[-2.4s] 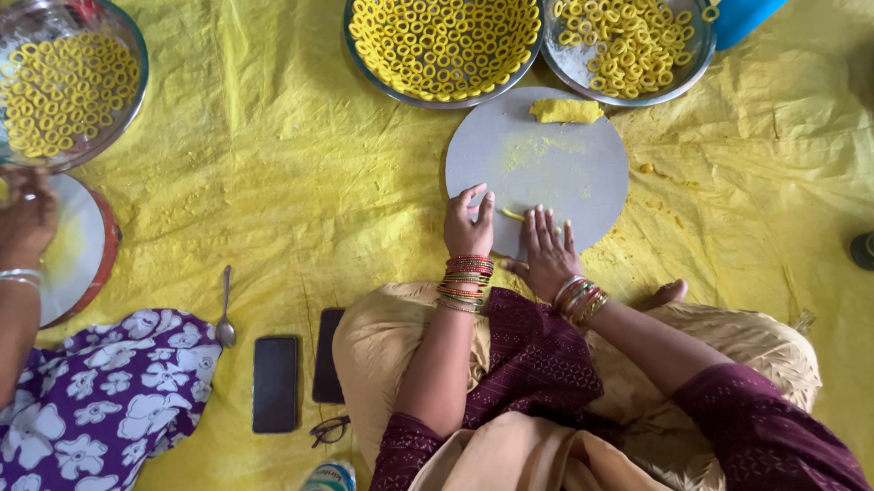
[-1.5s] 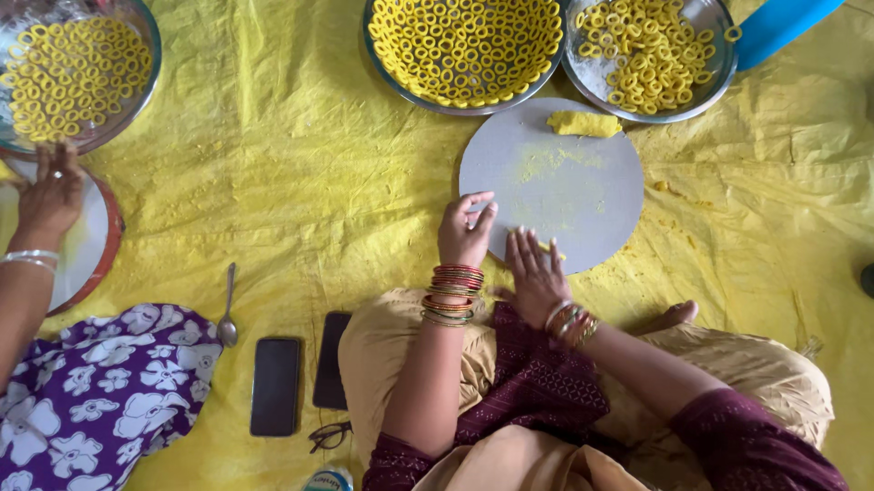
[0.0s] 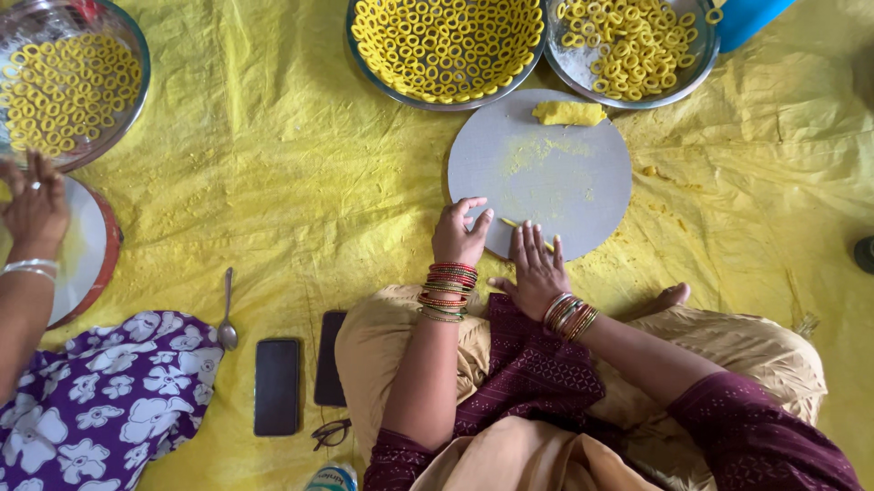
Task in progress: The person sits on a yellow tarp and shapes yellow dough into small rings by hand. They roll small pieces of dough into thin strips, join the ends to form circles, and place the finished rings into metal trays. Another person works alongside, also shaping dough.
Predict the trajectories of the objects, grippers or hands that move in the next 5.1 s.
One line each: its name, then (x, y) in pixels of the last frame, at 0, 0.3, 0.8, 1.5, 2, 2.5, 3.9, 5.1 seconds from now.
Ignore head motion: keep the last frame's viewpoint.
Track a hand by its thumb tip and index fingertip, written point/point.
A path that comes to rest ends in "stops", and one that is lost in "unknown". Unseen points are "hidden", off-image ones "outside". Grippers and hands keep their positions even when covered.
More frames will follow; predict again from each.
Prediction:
yellow dough strip shaped into a ring: (527, 233) (542, 204) (537, 204) (548, 203) (552, 207) (537, 217) (547, 213) (536, 203)
right hand: (490, 273)/(519, 224) (525, 216)/(568, 174) (522, 228)/(565, 186) (553, 207)/(593, 180) (558, 243)/(591, 200) (527, 274)/(562, 224) (536, 267)/(578, 221) (513, 254)/(541, 201)

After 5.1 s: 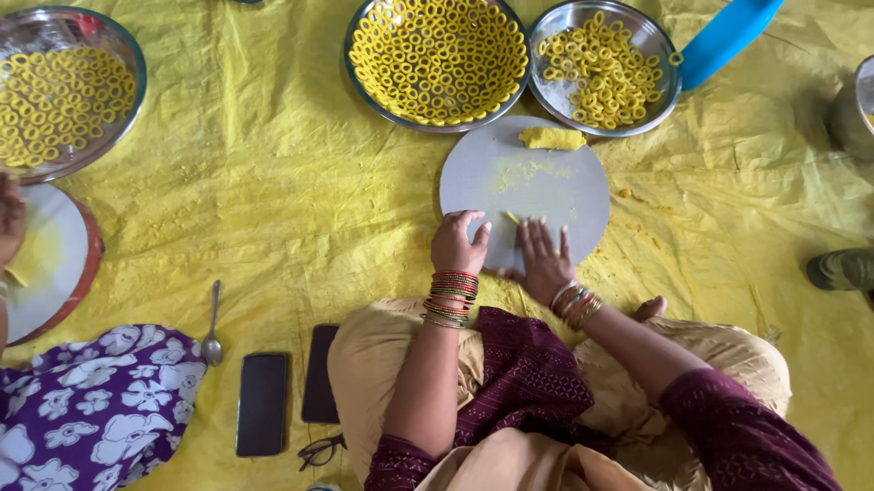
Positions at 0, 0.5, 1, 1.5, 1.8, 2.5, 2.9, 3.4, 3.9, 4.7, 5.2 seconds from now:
yellow dough strip shaped into a ring: (520, 224) (515, 224) (514, 236) (514, 248) (504, 247) (506, 236) (511, 230) (507, 232) (503, 246) (513, 243) (524, 236)
left hand: (487, 224)/(479, 215) (491, 217)/(483, 210) (493, 217)/(485, 210) (482, 225)/(487, 218) (484, 238)/(488, 231) (491, 249)/(487, 243) (497, 240)/(494, 229) (496, 231)/(497, 220) (494, 226)/(498, 226) (500, 239)/(507, 234) (501, 244)/(507, 235)
right hand: (498, 272)/(524, 222) (491, 276)/(519, 225) (495, 232)/(516, 187) (529, 271)/(539, 229) (505, 259)/(516, 243) (517, 235)/(511, 234) (526, 236)/(526, 226) (513, 245)/(514, 233) (503, 254)/(503, 243) (512, 249)/(510, 235) (519, 240)/(520, 230)

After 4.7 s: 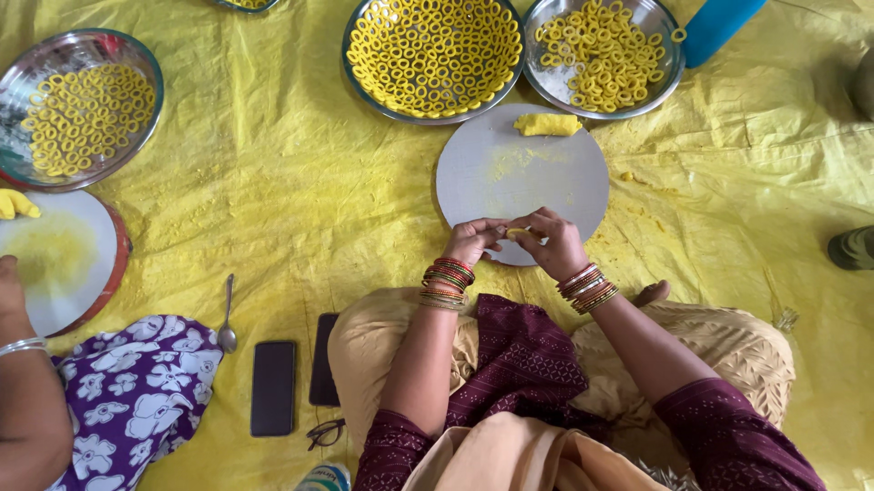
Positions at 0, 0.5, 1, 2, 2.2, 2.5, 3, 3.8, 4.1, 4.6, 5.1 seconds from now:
yellow dough strip shaped into a ring: (515, 232) (526, 225) (534, 222) (525, 213) (525, 213) (525, 213) (527, 218) (519, 223) (512, 223) (499, 216) (499, 225)
left hand: (504, 229)/(511, 224) (506, 234)/(512, 225) (503, 229)/(506, 217) (502, 230)/(507, 219) (494, 225)/(498, 224) (488, 226)/(490, 225) (488, 227)/(488, 226) (502, 238)/(505, 227) (500, 234)/(503, 225) (490, 220)/(490, 210) (494, 224)/(496, 217)
right hand: (513, 237)/(511, 224) (522, 229)/(523, 219) (531, 229)/(529, 207) (518, 234)/(509, 230) (516, 238)/(509, 235) (586, 162)/(599, 129) (528, 229)/(530, 217) (522, 223)/(517, 218) (523, 221)/(517, 213) (513, 223)/(510, 214) (502, 236)/(502, 217)

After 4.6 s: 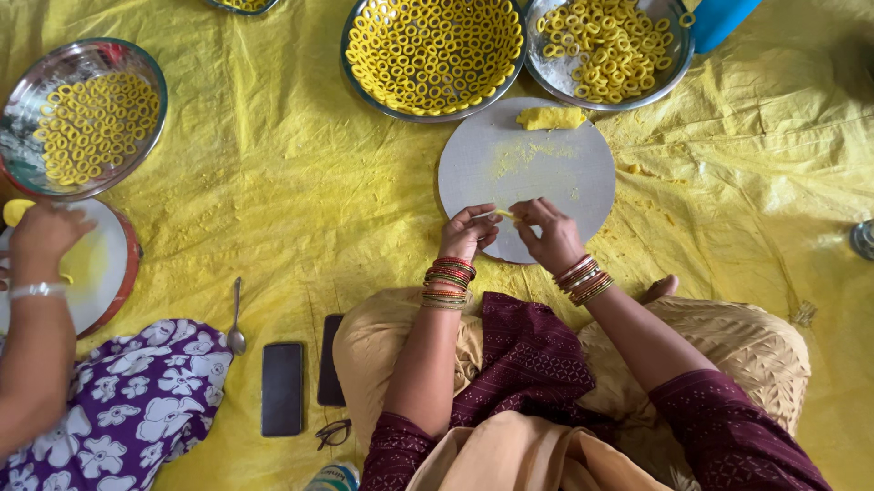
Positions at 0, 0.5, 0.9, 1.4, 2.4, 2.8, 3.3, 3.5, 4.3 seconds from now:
yellow dough strip shaped into a ring: (503, 213) (503, 222) (508, 224) (507, 225) (506, 224) (575, 162) (560, 78) stops
left hand: (494, 217)/(494, 206) (499, 220)/(500, 213) (501, 222)/(505, 217) (501, 218)/(506, 217) (495, 214)/(495, 206) (491, 221)/(483, 211) (493, 229)/(487, 218) (505, 238)/(494, 213) (517, 208)/(511, 153)
right hand: (517, 219)/(514, 210) (506, 232)/(506, 213) (508, 230)/(509, 208) (514, 224)/(518, 204) (517, 224)/(510, 220) (575, 168)/(574, 150) (537, 207)/(533, 189) (530, 211)/(527, 195) (521, 243)/(521, 213)

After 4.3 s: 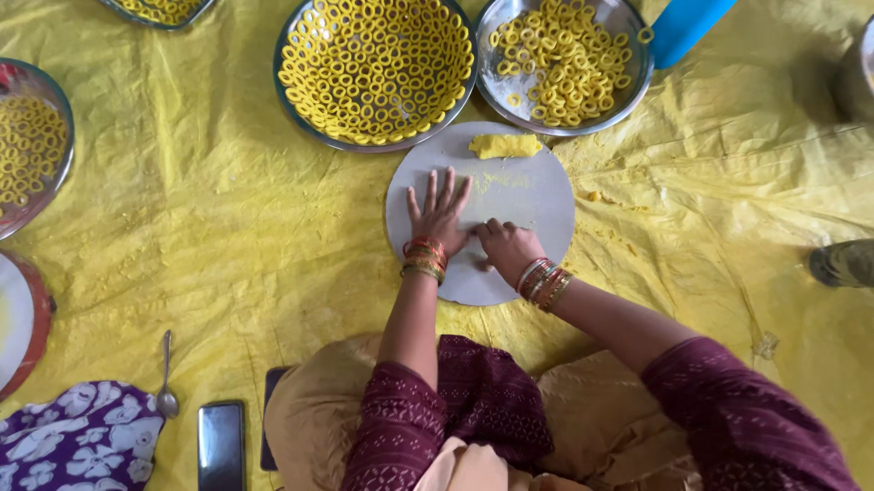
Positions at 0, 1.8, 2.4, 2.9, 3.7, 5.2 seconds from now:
yellow dough strip shaped into a ring: (513, 100) hidden (507, 105) (537, 90) (590, 64) (590, 64)
left hand: (479, 228)/(470, 171) (484, 240)/(473, 197) (485, 238)/(474, 196) (484, 239)/(474, 196) (484, 239)/(474, 195) (473, 217)/(469, 182)

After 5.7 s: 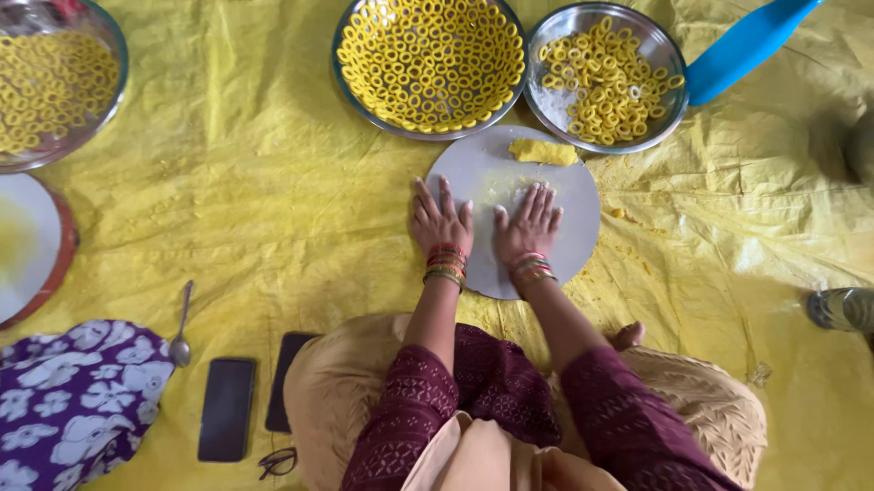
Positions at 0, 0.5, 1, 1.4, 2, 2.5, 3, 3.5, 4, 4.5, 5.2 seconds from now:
left hand: (470, 198)/(440, 169) (484, 213)/(456, 184) (475, 251)/(460, 208) (472, 244)/(458, 210) (483, 247)/(457, 197) (490, 259)/(456, 195) (491, 265)/(457, 198) (489, 271)/(458, 199) (492, 267)/(458, 195) (491, 273)/(460, 203) (489, 277)/(459, 207)
right hand: (498, 210)/(536, 181) (482, 262)/(480, 225) (458, 207)/(468, 161) (430, 193)/(448, 135) (551, 201)/(597, 172) (463, 214)/(482, 167) (533, 202)/(563, 175) (485, 223)/(486, 191) (499, 255)/(490, 236) (472, 204)/(547, 150) (486, 197)/(559, 150)

